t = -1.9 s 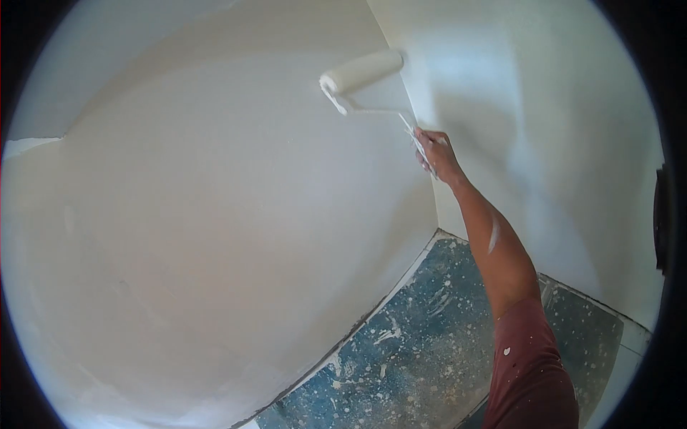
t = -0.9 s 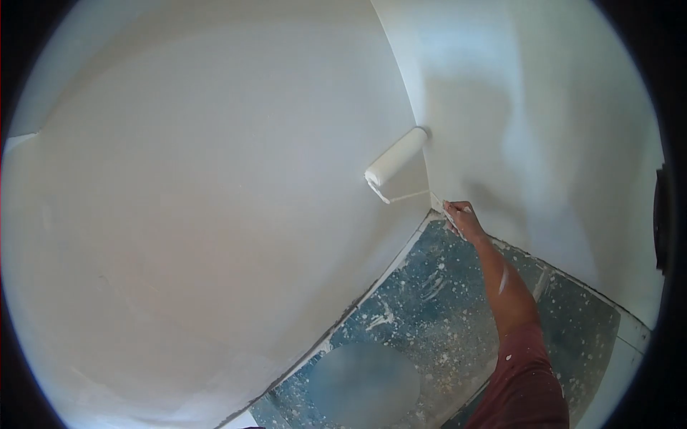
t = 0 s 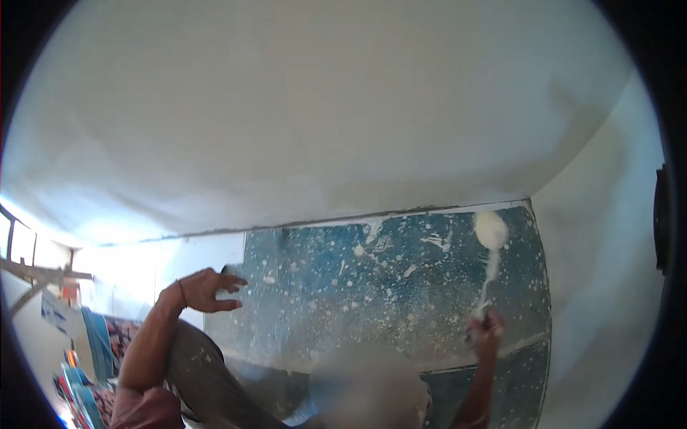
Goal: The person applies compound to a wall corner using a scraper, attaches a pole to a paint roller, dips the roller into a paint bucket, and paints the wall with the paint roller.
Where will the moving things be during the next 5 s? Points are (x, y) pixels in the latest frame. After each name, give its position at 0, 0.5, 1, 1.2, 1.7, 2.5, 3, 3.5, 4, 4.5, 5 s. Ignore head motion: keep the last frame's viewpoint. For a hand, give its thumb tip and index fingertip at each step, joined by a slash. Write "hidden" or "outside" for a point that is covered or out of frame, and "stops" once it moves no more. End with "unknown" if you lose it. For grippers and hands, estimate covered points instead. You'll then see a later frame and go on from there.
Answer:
paint roller: (491, 231) (335, 232) (321, 140) (311, 20) hidden (335, 179) (329, 225) (330, 197) (298, 195) (186, 235) (46, 247)
left hand: (239, 306)/(244, 284) (183, 345)/(191, 312) (166, 348)/(176, 322) (171, 348)/(184, 317) (174, 347)/(189, 312) (178, 348)/(187, 310) (181, 343)/(191, 305) (180, 343)/(187, 305) (144, 363)/(144, 339) (134, 398)/(144, 397) (91, 384)/(95, 385)
right hand: (475, 316)/(476, 319) (347, 300)/(343, 312) (330, 248)/(323, 261) (311, 178)/(304, 200) unknown

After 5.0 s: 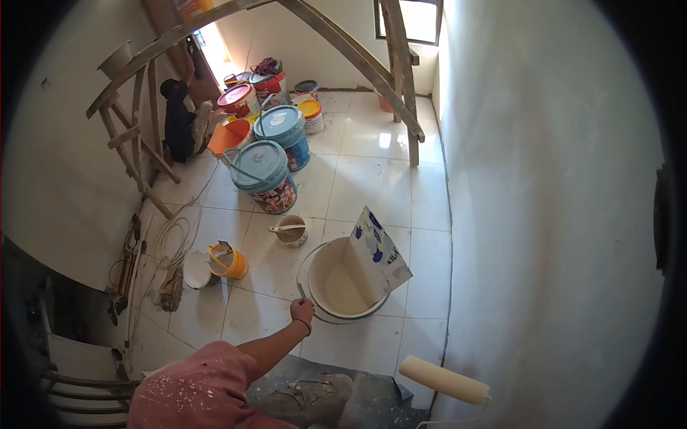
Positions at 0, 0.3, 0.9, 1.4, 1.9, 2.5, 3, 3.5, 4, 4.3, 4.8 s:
paint roller: (444, 381) (474, 340) (477, 273) (433, 286) (402, 402) (393, 389) (392, 422) (373, 274) (366, 274) (263, 298) (296, 375)
open blue paint bucket with a board in it: (346, 279) (356, 273) (339, 256) (340, 191) (348, 172) (340, 177) stops
left hand: (310, 299)/(309, 300) (341, 261)/(341, 264) (336, 231)/(333, 238) (345, 158)/(340, 164) (331, 145)/(330, 148) (297, 217)/(292, 227) (352, 201)/(353, 199) (406, 136)/(410, 138) (322, 134)/(321, 142) (363, 137)/(369, 144) (325, 156)/(332, 163)
right hand: (411, 426)/outside (430, 413)/(426, 424) (454, 357)/(448, 376) (374, 361)/(374, 369) outside (300, 414)/(281, 422) (305, 424)/(284, 427) (237, 257)/(203, 262) (221, 227)/(195, 220) (153, 219)/(137, 208) (169, 318)/(149, 308)

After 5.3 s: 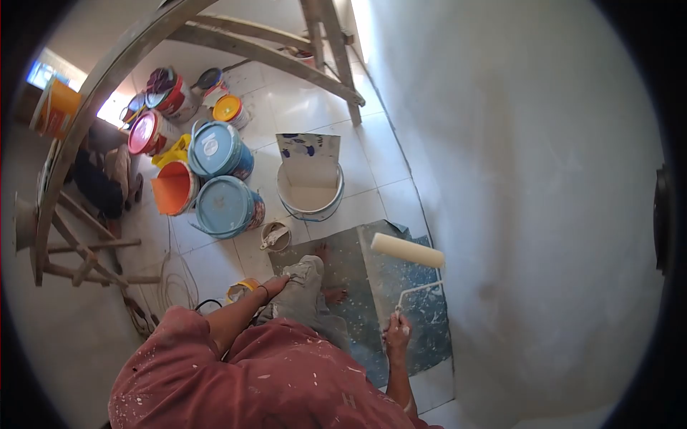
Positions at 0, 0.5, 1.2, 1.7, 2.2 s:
paint roller: (408, 251) (300, 177) (304, 187) (302, 169) (303, 178)
left hand: (292, 276)/(287, 282) (312, 288)/(289, 274) (326, 269)/(302, 268) stops
right hand: (394, 314)/(390, 322) (309, 198)/(309, 204) (309, 192)/(309, 193) (310, 194)/(309, 199) (307, 196)/(307, 201)

